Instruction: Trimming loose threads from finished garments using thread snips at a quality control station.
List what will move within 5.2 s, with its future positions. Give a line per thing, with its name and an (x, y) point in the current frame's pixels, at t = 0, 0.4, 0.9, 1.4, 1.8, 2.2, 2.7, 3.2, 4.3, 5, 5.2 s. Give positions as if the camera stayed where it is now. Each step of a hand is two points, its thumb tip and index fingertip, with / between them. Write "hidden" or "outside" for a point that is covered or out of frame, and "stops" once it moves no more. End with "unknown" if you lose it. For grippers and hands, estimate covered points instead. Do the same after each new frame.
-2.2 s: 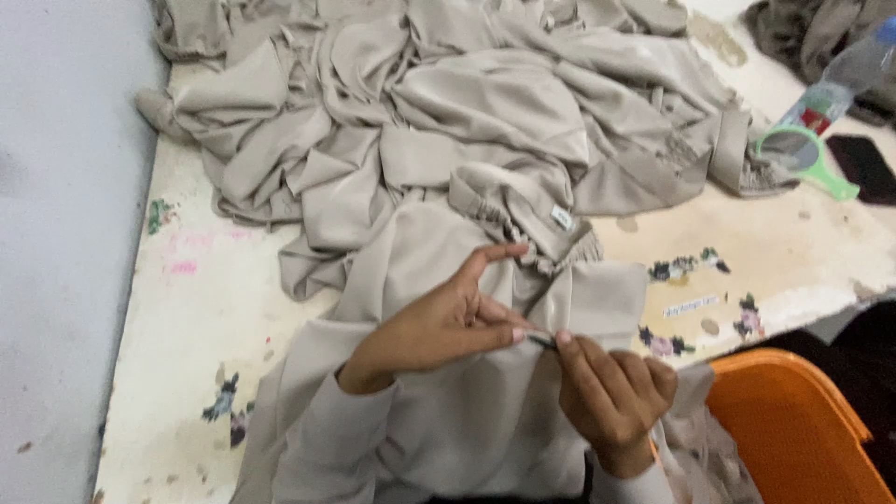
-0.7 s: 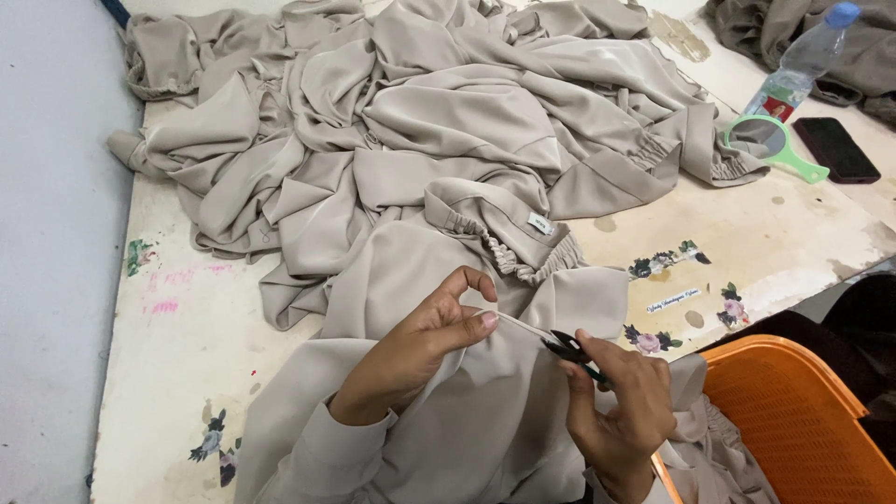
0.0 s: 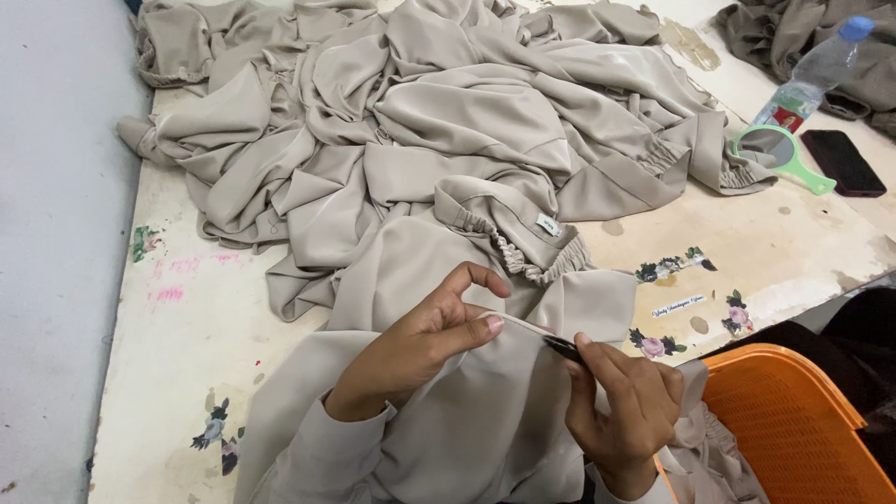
black and teal thread snips: (568, 350) (564, 348) (559, 350) (552, 353) (544, 353) (611, 358) (630, 350) (566, 385) (595, 352) (657, 341) (677, 346)
beige elastic-waist trousers: (479, 367) (477, 369) (476, 371) (472, 375) (472, 382) (485, 378) (488, 372) (480, 396) (478, 367) (486, 374) (490, 374)
left hand: (501, 321)/(508, 302) (499, 326)/(509, 306) (499, 328)/(511, 305) (502, 336)/(517, 310) (511, 344)/(528, 317) (463, 370)/(470, 351) (429, 332)/(421, 340) (501, 376)/(498, 370) (451, 332)/(453, 326) (368, 419)/(368, 420) (348, 442)/(351, 442)
right hand: (574, 357)/(582, 342) (566, 351)/(576, 334) (569, 353)/(575, 341) (562, 358)/(568, 343) (555, 360)/(560, 346) (580, 339)/(580, 340) (597, 325)/(606, 322) (520, 368)/(519, 370) (546, 333)/(552, 315) (624, 296)/(621, 303) (647, 302)/(644, 308)

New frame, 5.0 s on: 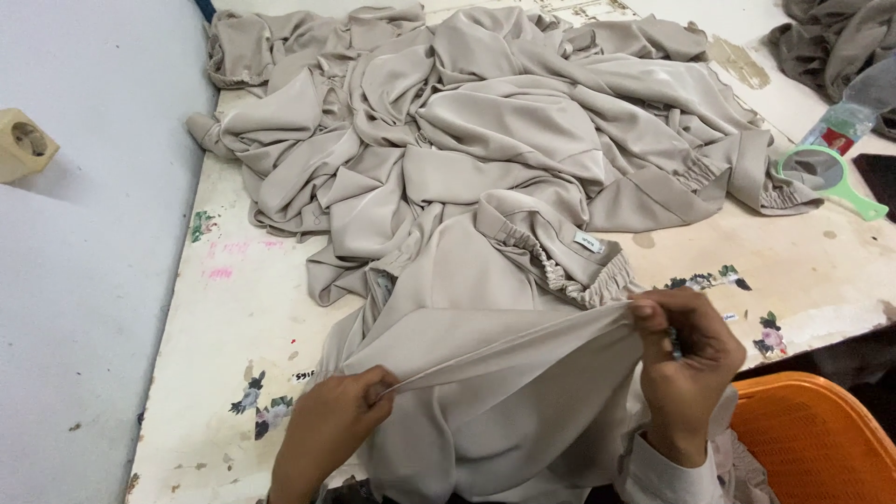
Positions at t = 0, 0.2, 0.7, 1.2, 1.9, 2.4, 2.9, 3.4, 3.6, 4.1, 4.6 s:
black and teal thread snips: (673, 343) (693, 349) (665, 335) (626, 321) (678, 300) (692, 298) (688, 288) (572, 308) (618, 274) (762, 237) (581, 277)
beige elastic-waist trousers: (504, 364) (508, 365) (468, 373) (447, 356) (465, 350) (482, 349) (494, 349) (503, 358) (523, 355) (556, 354) (392, 312)
left hand: (390, 398)/(389, 399) (369, 418)/(372, 420) (222, 334)/(223, 341) (207, 215)/(208, 234) (279, 282)/(281, 299) (306, 285)/(305, 304) (337, 289)/(341, 299) (460, 361)/(459, 363) (493, 476)/(492, 468) (402, 446)/(402, 417) outside
right hand: (644, 297)/(641, 304) (666, 304)/(664, 311) (622, 306)/(629, 310) (586, 298)/(593, 302) (650, 270)/(654, 282) (666, 266)/(674, 281) (668, 259)/(678, 274) (552, 302)/(536, 292) (595, 242)/(599, 250) (768, 187)/(753, 204) (585, 291)/(565, 245)

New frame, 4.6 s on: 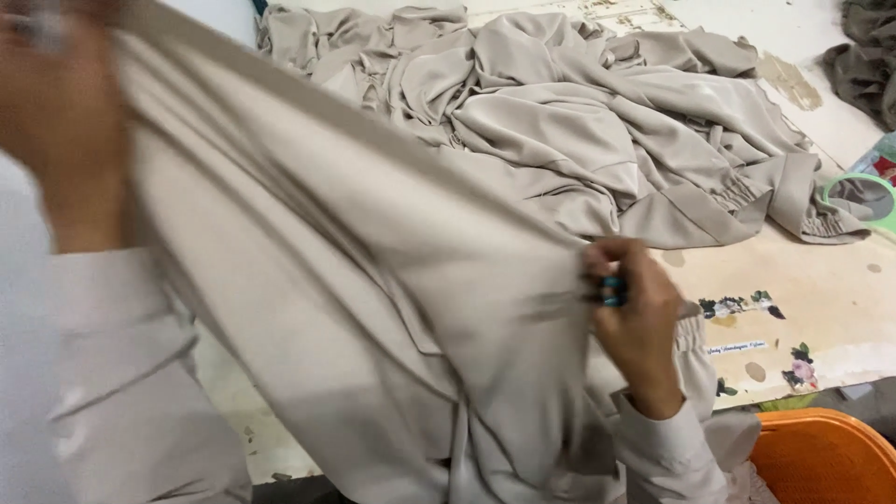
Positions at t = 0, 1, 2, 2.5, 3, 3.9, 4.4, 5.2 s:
black and teal thread snips: (610, 290) (587, 298) (660, 323) (785, 336) (670, 345) (780, 353) (701, 347) (703, 347)
beige elastic-waist trousers: (420, 308) (504, 360) (527, 366) (528, 393) (523, 392) (570, 391) (489, 388) (564, 382)
left hand: (69, 9)/outside (482, 308)/(478, 301) (506, 458)/(487, 459) (375, 383)/(386, 392) (451, 384)/(458, 378) (451, 480)/(460, 476) (280, 335)/(291, 350) (492, 440)/(499, 442)
right hand: (613, 305)/(597, 257) (542, 283)/(541, 280) (613, 289)/(623, 294) (736, 283)/(748, 295) (624, 333)/(631, 282) (743, 293)/(747, 305) (658, 305)/(673, 304) (656, 306)/(661, 306)

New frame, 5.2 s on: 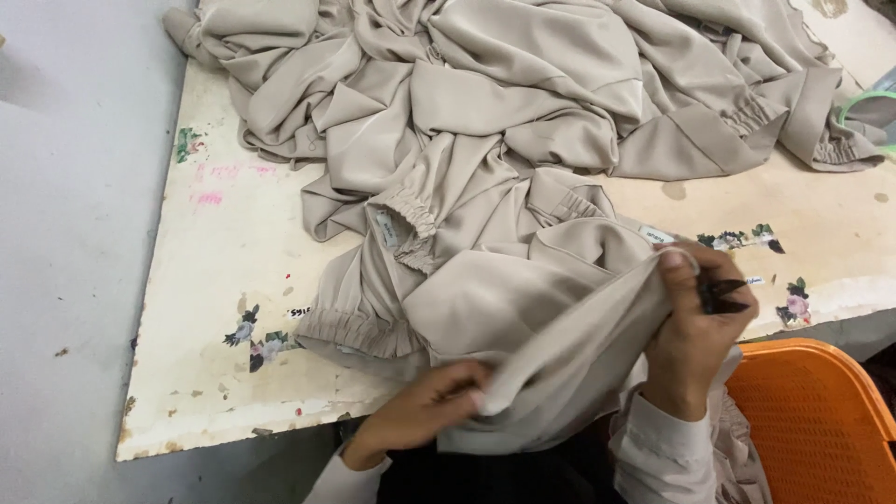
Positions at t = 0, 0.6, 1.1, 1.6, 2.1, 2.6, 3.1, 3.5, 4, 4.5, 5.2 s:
black and teal thread snips: (717, 297) (617, 333) (830, 322) (723, 335) (653, 315) (678, 276) (688, 294) (668, 317) (584, 331) (573, 333) (607, 354)
beige elastic-waist trousers: (560, 336) (552, 344) (583, 353) (438, 356) (531, 348) (554, 350) (535, 356) (570, 359) (551, 372) (551, 373) (561, 374)
left hand: (482, 397)/(489, 397) (530, 400)/(512, 389) (433, 414)/(424, 363) (96, 232)/(112, 200) (432, 282)/(446, 284) (458, 353)/(456, 354) (431, 359)/(439, 324) (528, 350)/(531, 336) (512, 313)/(528, 317) (515, 318)/(529, 334) (512, 365)/(495, 388)
right hand: (668, 252)/(672, 251) (558, 315)/(556, 314) (803, 253)/(798, 269) (679, 279)/(682, 286) (588, 287)/(591, 259) (626, 232)/(625, 240) (640, 257)/(632, 260) (616, 287)/(615, 286) (570, 334)/(582, 305) (562, 337)/(568, 313) (563, 397)/(587, 273)

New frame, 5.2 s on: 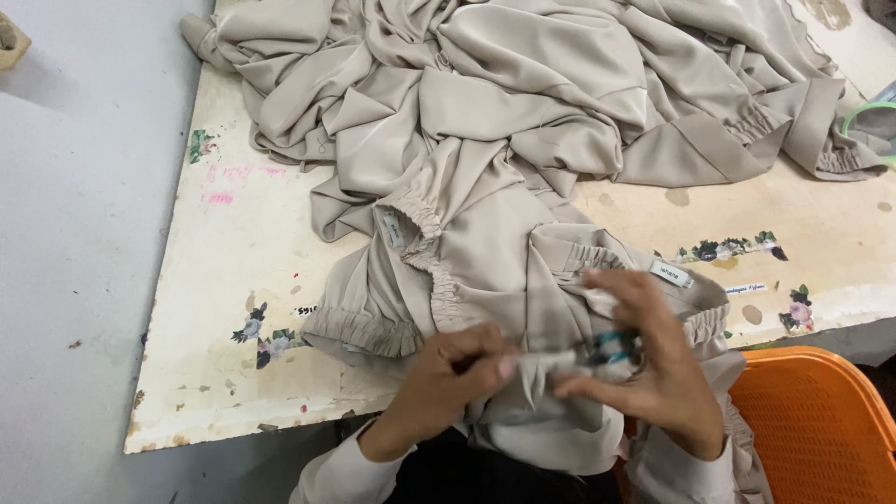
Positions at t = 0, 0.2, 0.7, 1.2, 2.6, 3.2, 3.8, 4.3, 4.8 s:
black and teal thread snips: (605, 351) (633, 395) (683, 487) (639, 324) hidden (539, 335) (694, 301) (587, 315) (536, 327)
beige elastic-waist trousers: (560, 371) (570, 376) (571, 367) (531, 359) (487, 344) (448, 379) (501, 355) (494, 359) (506, 360)
left hand: (512, 362)/(495, 384) (528, 464)/(548, 451) (577, 258)/(574, 253) (523, 348)/(527, 305) (457, 299)/(463, 315) (368, 289)/(400, 245) (418, 279)/(440, 242) (490, 280)/(514, 237) (502, 283)/(526, 236)
right hand: (561, 394)/(586, 273) (601, 407)/(567, 404) outside/(607, 484) (574, 328)/(582, 305) (501, 357)/(507, 383) (490, 343)/(474, 316) (645, 295)/(631, 304) (564, 320)/(574, 294) (556, 319)/(542, 307)

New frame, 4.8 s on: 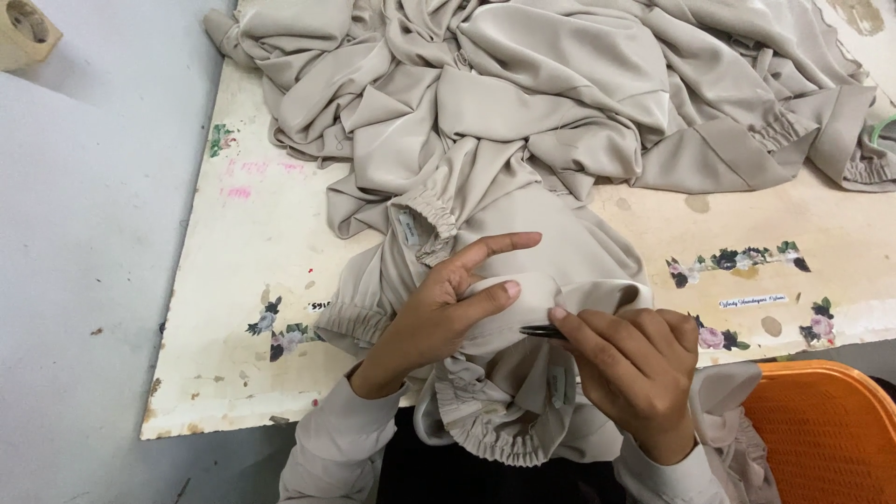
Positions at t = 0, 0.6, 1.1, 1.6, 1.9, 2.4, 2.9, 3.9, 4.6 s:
black and teal thread snips: (549, 332) (528, 333) (519, 336) (571, 346) (657, 323) (653, 317) (636, 338) (580, 339) hidden
beige elastic-waist trousers: (518, 364) (505, 364) (498, 369) (494, 351) (506, 345) (522, 335) (524, 346) (525, 361) (522, 359)
left hand: (517, 287)/(542, 240) (510, 286)/(536, 240) (509, 288)/(536, 238) (466, 262)/(481, 207) (445, 276)/(455, 217) (460, 290)/(477, 256) (513, 322)/(503, 284) (502, 324)/(465, 331) (513, 316)/(470, 312)
right hand: (569, 324)/(556, 312) (566, 332)/(541, 320) (559, 337)/(533, 324) (534, 350)/(541, 300) (597, 308)/(589, 314) (586, 349)/(639, 271) (590, 312)/(580, 296) (567, 345)/(568, 334) (571, 364)/(554, 345)

